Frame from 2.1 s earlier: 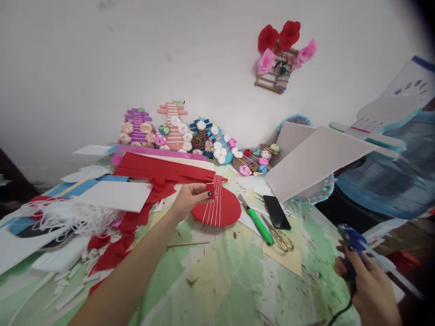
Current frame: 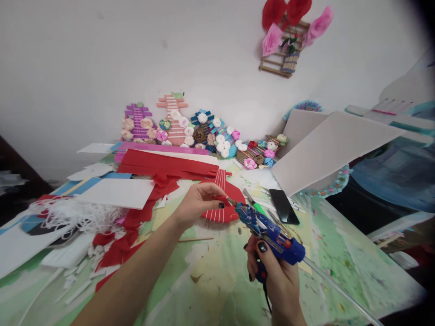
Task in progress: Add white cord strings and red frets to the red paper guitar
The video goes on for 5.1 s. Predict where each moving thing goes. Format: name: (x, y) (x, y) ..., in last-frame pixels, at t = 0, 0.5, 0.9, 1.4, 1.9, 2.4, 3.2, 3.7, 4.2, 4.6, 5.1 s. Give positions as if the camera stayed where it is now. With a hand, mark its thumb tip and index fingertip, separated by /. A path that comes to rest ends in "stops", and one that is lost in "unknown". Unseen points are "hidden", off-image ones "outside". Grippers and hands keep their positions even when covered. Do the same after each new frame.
blue hot glue gun: (271, 237) (270, 236) (271, 236) (272, 237) (273, 239) (273, 240) (275, 240) (277, 243) (272, 246) (277, 230) (343, 250)
small red foam peg piece: (225, 201) (224, 200) (224, 199) (224, 197) (225, 197) (226, 197) (229, 202) (228, 200) (228, 198) (222, 187) (223, 189)
left hand: (227, 205)/(224, 198) (226, 205)/(223, 198) (227, 204)/(222, 198) (228, 203)/(222, 198) (228, 202)/(222, 198) (228, 202)/(223, 197) (229, 208)/(227, 201) (231, 205)/(225, 201) (229, 202)/(224, 196) (225, 194)/(221, 187) (226, 194)/(223, 188)
right hand: (258, 243)/(247, 250) (258, 243)/(251, 263) (258, 243)/(251, 265) (258, 244)/(253, 268) (260, 245)/(255, 269) (260, 248)/(250, 254) (262, 248)/(252, 255) (264, 250)/(253, 257) (257, 252)/(253, 252) (275, 240)/(278, 232) (342, 252)/(347, 254)

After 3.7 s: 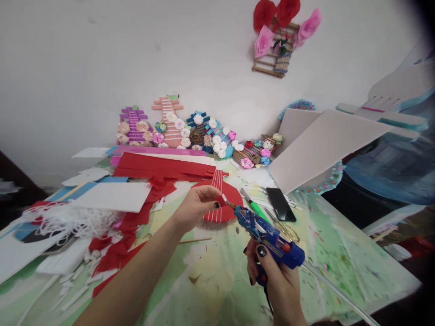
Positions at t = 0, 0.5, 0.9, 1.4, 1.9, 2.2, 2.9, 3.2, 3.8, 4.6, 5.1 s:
red paper guitar with white strings: (220, 207) (220, 207) (220, 207) (220, 207) (220, 207) (220, 207) (216, 199) (217, 194) (219, 194) (217, 196) (217, 196)
blue hot glue gun: (270, 239) (265, 242) (272, 227) (339, 245) (344, 251) stops
small red foam peg piece: (222, 199) (223, 198) (217, 187) (217, 189) (228, 215) (231, 201) (265, 155) (249, 158) (244, 159) stops
left hand: (225, 204)/(219, 200) (224, 202)/(219, 196) (219, 193)/(216, 187) (221, 193)/(218, 188) (228, 214)/(230, 211) (211, 191)/(211, 186) (205, 187)/(200, 188) (200, 183)/(197, 181) (200, 186)/(197, 183) (198, 189)/(200, 180) (198, 189)/(200, 181)
right hand: (258, 247)/(249, 254) (252, 250)/(249, 250) (271, 237)/(273, 229) (338, 247)/(343, 249) (238, 211)/(229, 210) (237, 200)/(235, 197) (269, 158)/(272, 156) (253, 159)/(255, 159) (247, 159)/(246, 160) (246, 162)/(246, 160) (246, 163)/(245, 160)

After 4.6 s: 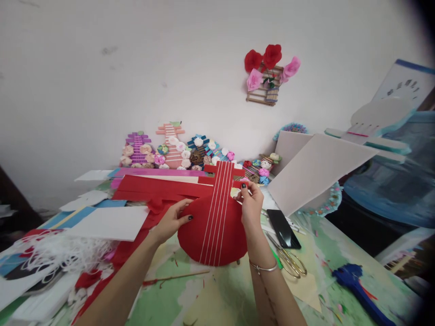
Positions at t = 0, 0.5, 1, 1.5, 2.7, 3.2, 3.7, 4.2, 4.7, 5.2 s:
left hand: (196, 215)/(198, 205) (196, 215)/(198, 206) (196, 216)/(198, 206) (197, 216)/(198, 207) (198, 217)/(199, 210) (214, 199)/(211, 199) (213, 199)/(214, 196) stops

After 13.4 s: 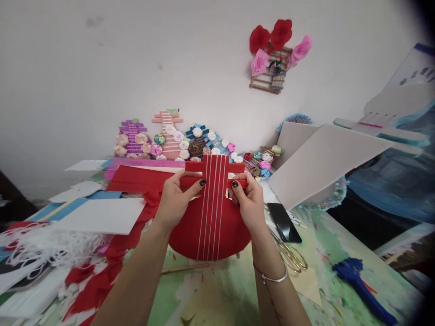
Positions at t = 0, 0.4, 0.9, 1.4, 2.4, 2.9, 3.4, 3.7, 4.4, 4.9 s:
red paper guitar with white strings: (211, 219) (212, 219) (211, 219) (211, 218) (211, 218) (208, 218) (207, 218) (207, 216) (198, 194) (199, 189)
small red foam peg piece: (237, 183) (237, 184) (237, 183) (237, 183) (236, 183) (231, 176) (226, 172) (226, 171) (220, 155) (228, 155)
left hand: (206, 181)/(200, 175) (205, 181)/(200, 175) (206, 181)/(200, 175) (205, 181)/(200, 175) (206, 179)/(200, 175) (202, 183)/(196, 170) (197, 193)/(195, 184) (196, 195)/(196, 194) (184, 184)/(167, 174) (188, 219)/(184, 216)
right hand: (234, 180)/(234, 184) (234, 179)/(234, 184) (233, 179)/(234, 184) (233, 180)/(234, 184) (232, 179)/(233, 184) (232, 197)/(232, 188) (227, 198)/(225, 193) (228, 194)/(227, 188) (219, 196)/(220, 187) (220, 195)/(223, 186)

